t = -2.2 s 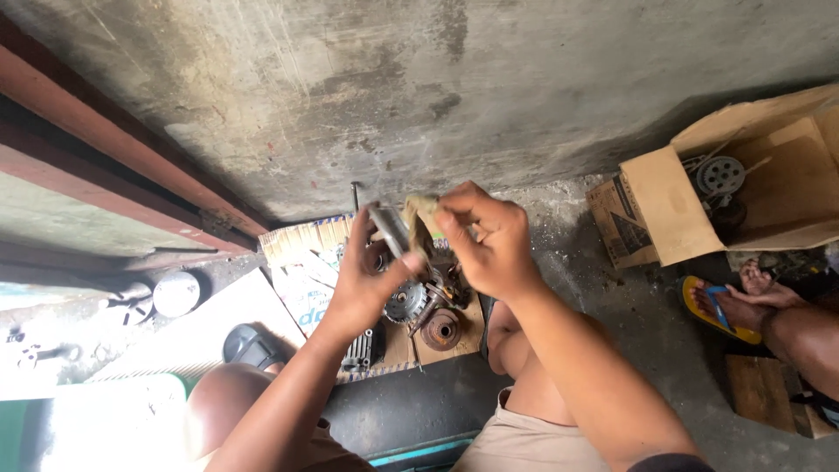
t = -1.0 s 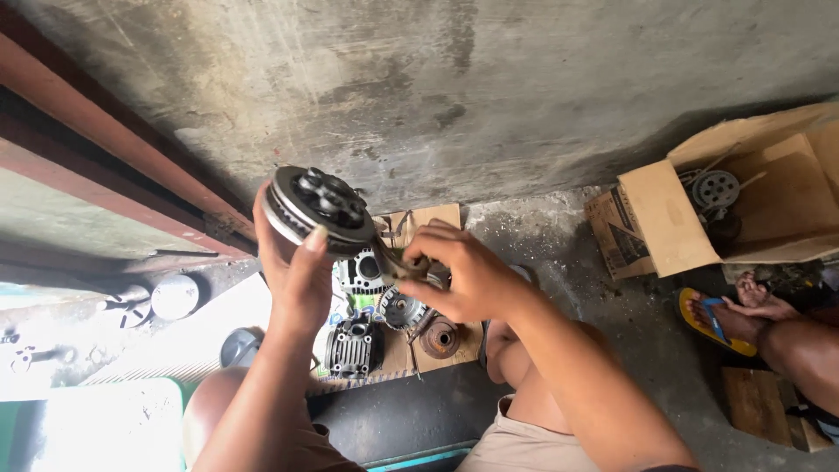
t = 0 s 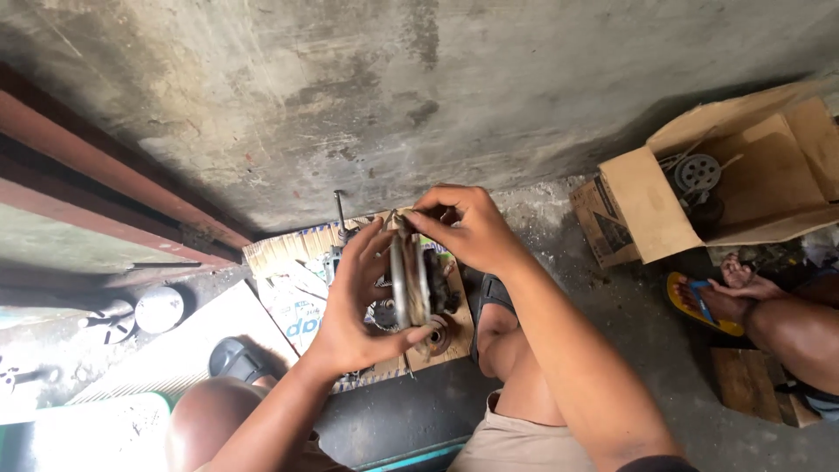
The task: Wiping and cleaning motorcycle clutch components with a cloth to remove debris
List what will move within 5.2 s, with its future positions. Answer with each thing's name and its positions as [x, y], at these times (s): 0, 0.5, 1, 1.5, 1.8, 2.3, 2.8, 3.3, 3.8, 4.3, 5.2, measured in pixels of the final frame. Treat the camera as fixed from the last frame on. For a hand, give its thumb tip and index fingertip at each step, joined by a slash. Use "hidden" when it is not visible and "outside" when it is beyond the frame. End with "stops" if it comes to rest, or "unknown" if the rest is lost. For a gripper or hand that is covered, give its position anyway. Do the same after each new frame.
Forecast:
round metal clutch assembly: [409, 281] [316, 225] [361, 227] [422, 277] [382, 256] [339, 233] [346, 230] [342, 229] [345, 240] [327, 245] [350, 245]
dirty tan cloth rag: [409, 243] [376, 261] [392, 258] [423, 253] [410, 229] [393, 257] [390, 266] [436, 207] [411, 197] [372, 223] [392, 252]
left hand: [425, 339]/[377, 222] [307, 244]/[280, 191] [373, 250]/[326, 194] [430, 325]/[403, 229] [386, 296]/[353, 204] [328, 255]/[304, 202] [353, 252]/[300, 199] [339, 243]/[303, 208] [325, 239]/[315, 211] [314, 234]/[297, 217] [341, 239]/[334, 211]
right hand: [409, 215]/[407, 217] [375, 272]/[373, 269] [390, 257]/[386, 260] [410, 211]/[406, 206] [412, 227]/[404, 223] [390, 264]/[386, 259] [395, 276]/[401, 283] [462, 190]/[448, 194] [416, 228]/[406, 166] [374, 248]/[356, 233] [354, 285]/[370, 248]

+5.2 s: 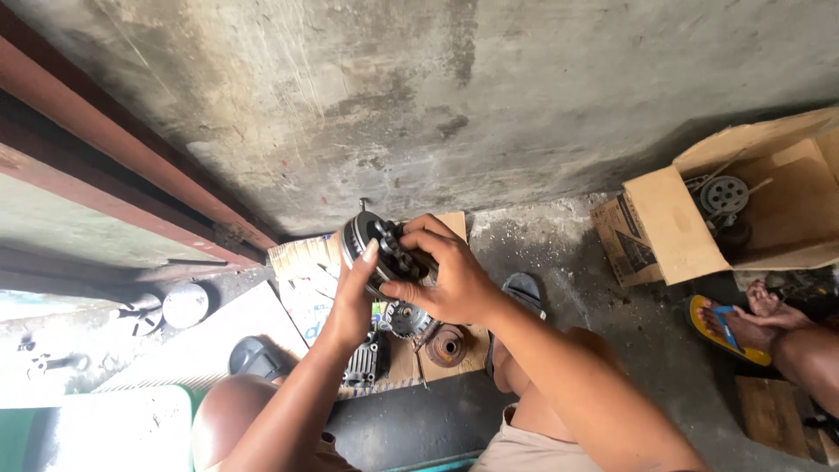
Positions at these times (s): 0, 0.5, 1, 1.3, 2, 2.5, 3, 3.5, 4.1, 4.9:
round metal clutch assembly: [378, 253] [368, 261] [369, 255] [373, 258] [370, 259] [353, 254] [353, 251] [363, 256] [352, 253] [359, 257]
dirty tan cloth rag: [418, 261] [416, 268] [410, 264] [411, 264] [408, 265] [389, 261] [381, 271] [400, 278] [394, 291] [396, 282]
left hand: [370, 246]/[363, 219] [344, 239]/[369, 219] [379, 250]/[388, 225] [356, 241]/[394, 230] [346, 244]/[376, 227] [309, 234]/[348, 216] [318, 246]/[320, 233] [355, 240]/[337, 222] [318, 239]/[339, 218] [333, 247]/[319, 221]
right hand: [380, 292]/[397, 257] [379, 290]/[386, 264] [389, 272]/[394, 263] [388, 270]/[396, 263] [381, 269]/[390, 259] [392, 271]/[370, 256] [375, 285]/[363, 282] [381, 270]/[375, 264] [375, 283]/[367, 279] [379, 280]/[379, 263]

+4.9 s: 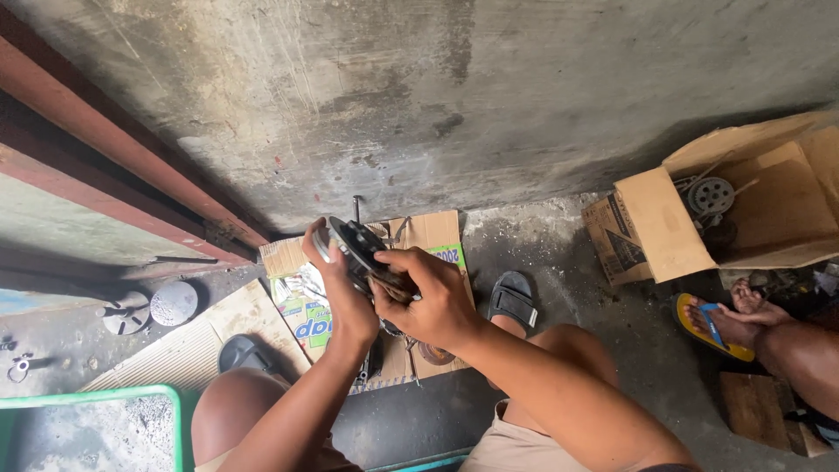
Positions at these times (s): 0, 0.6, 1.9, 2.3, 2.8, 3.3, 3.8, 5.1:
round metal clutch assembly: [355, 254] [341, 251] [381, 264] [389, 266] [388, 266] [392, 271] [382, 264] [378, 278]
dirty tan cloth rag: [393, 279] [390, 290] [406, 270] [419, 245] [406, 261] [410, 247] [412, 282] [420, 241]
left hand: [329, 244]/[314, 218] [319, 244]/[307, 215] [372, 276]/[378, 201] [391, 280]/[395, 205] [384, 274]/[395, 206] [393, 276]/[405, 211] [381, 249]/[393, 205] [350, 252]/[394, 218]
right hand: [376, 278]/[376, 260] [373, 279]/[377, 284] [405, 269]/[391, 265] [412, 254]/[398, 250] [409, 268]/[391, 271] [412, 248]/[398, 246] [399, 280]/[385, 263] [410, 230]/[402, 229]

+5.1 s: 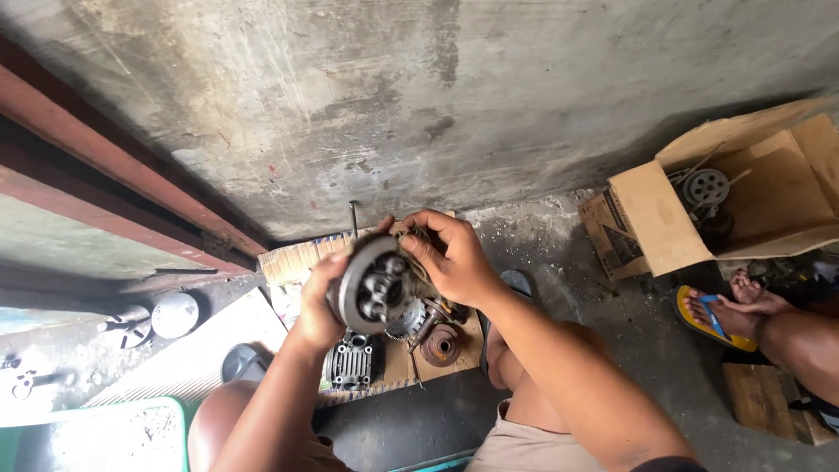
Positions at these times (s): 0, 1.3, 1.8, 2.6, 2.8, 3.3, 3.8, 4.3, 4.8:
round metal clutch assembly: [374, 283] [369, 280] [383, 290] [341, 248] [360, 252] [325, 249] [358, 252] [332, 244] [357, 262]
dirty tan cloth rag: [414, 245] [417, 266] [411, 253] [374, 278] [378, 270] [346, 265] [370, 263] [387, 253] [409, 255]
left hand: [345, 259]/[388, 223] [337, 275]/[380, 236] [376, 257]/[399, 260] [298, 235]/[329, 219] [335, 248]/[346, 225] [284, 242]/[306, 222] [333, 246]/[341, 233] [279, 231]/[321, 208] [302, 240]/[349, 203]
right hand: [404, 235]/[396, 234] [408, 242]/[399, 239] [397, 252]/[389, 245] [363, 285]/[355, 277] [365, 269]/[363, 254] [354, 286]/[334, 252] [369, 267]/[355, 255] [381, 253]/[371, 245] [409, 231]/[401, 222]

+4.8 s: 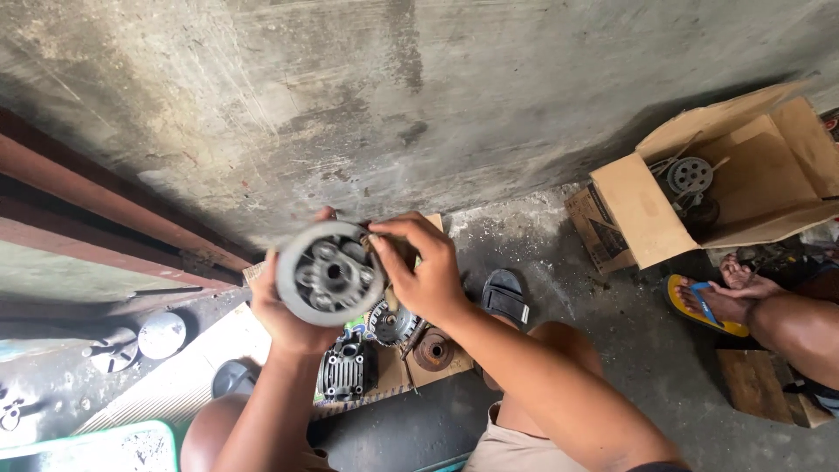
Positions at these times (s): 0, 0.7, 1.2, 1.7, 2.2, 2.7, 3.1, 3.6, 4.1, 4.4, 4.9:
round metal clutch assembly: [330, 273] [335, 268] [358, 277] [338, 258] [348, 266] [325, 254] [325, 255] [355, 271] [327, 254] [322, 254] [312, 264]
dirty tan cloth rag: [381, 262] [401, 267] [383, 243] [340, 268] [363, 252] [328, 285] [330, 283] [370, 249] [349, 309] [325, 302] [360, 305]
left hand: [269, 255]/[319, 213] [281, 260]/[318, 210] [327, 271]/[352, 224] [299, 250]/[323, 219] [317, 252]/[340, 217] [279, 249]/[305, 218] [273, 259]/[310, 218] [329, 257]/[357, 214] [287, 250]/[307, 213] [271, 260]/[293, 214] [290, 286]/[286, 218]
right hand: [379, 238]/[371, 229] [379, 244]/[376, 240] [375, 236]/[375, 236] [337, 289]/[323, 287] [347, 263]/[339, 254] [328, 301]/[322, 294] [334, 298]/[322, 290] [360, 258]/[355, 247] [336, 311]/[330, 306] [330, 307]/[319, 301] [339, 290]/[332, 287]

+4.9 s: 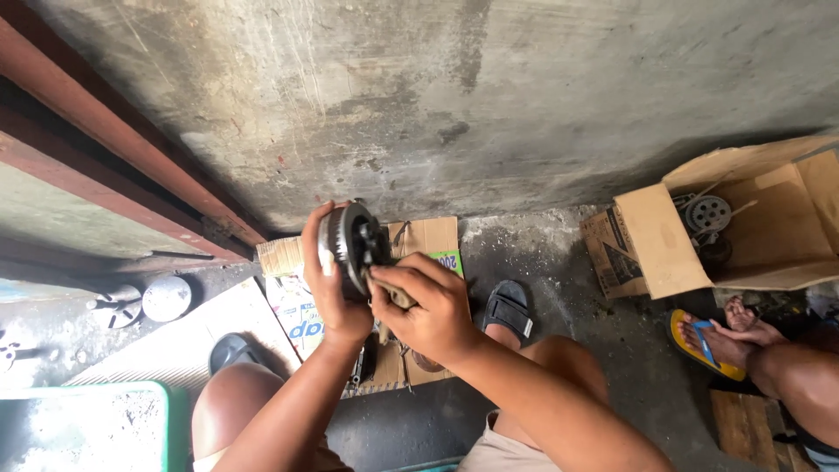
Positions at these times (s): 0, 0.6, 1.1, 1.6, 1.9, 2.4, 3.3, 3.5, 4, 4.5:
round metal clutch assembly: [353, 248] [365, 252] [332, 245] [349, 248] [328, 238] [345, 244] [373, 251] [357, 246] [365, 248] [379, 253]
dirty tan cloth rag: [393, 295] [399, 288] [372, 285] [379, 280] [371, 279] [411, 265] [395, 280] [382, 282] [387, 273] [400, 259]
left hand: [332, 266]/[330, 200] [349, 259]/[338, 208] [299, 253]/[300, 212] [332, 245]/[324, 216] [280, 233]/[299, 209] [291, 222]/[346, 187] [350, 239]/[373, 208] [321, 236]/[336, 206] [336, 239]/[349, 211] [369, 240]/[379, 205]
right hand: [375, 278]/[369, 273] [382, 276]/[381, 272] [364, 290]/[351, 272] [376, 277]/[362, 264] [373, 279]/[355, 273] [399, 255]/[392, 245] [384, 272]/[376, 265] [371, 276]/[364, 267] [375, 265]/[369, 252] [392, 248]/[384, 236]

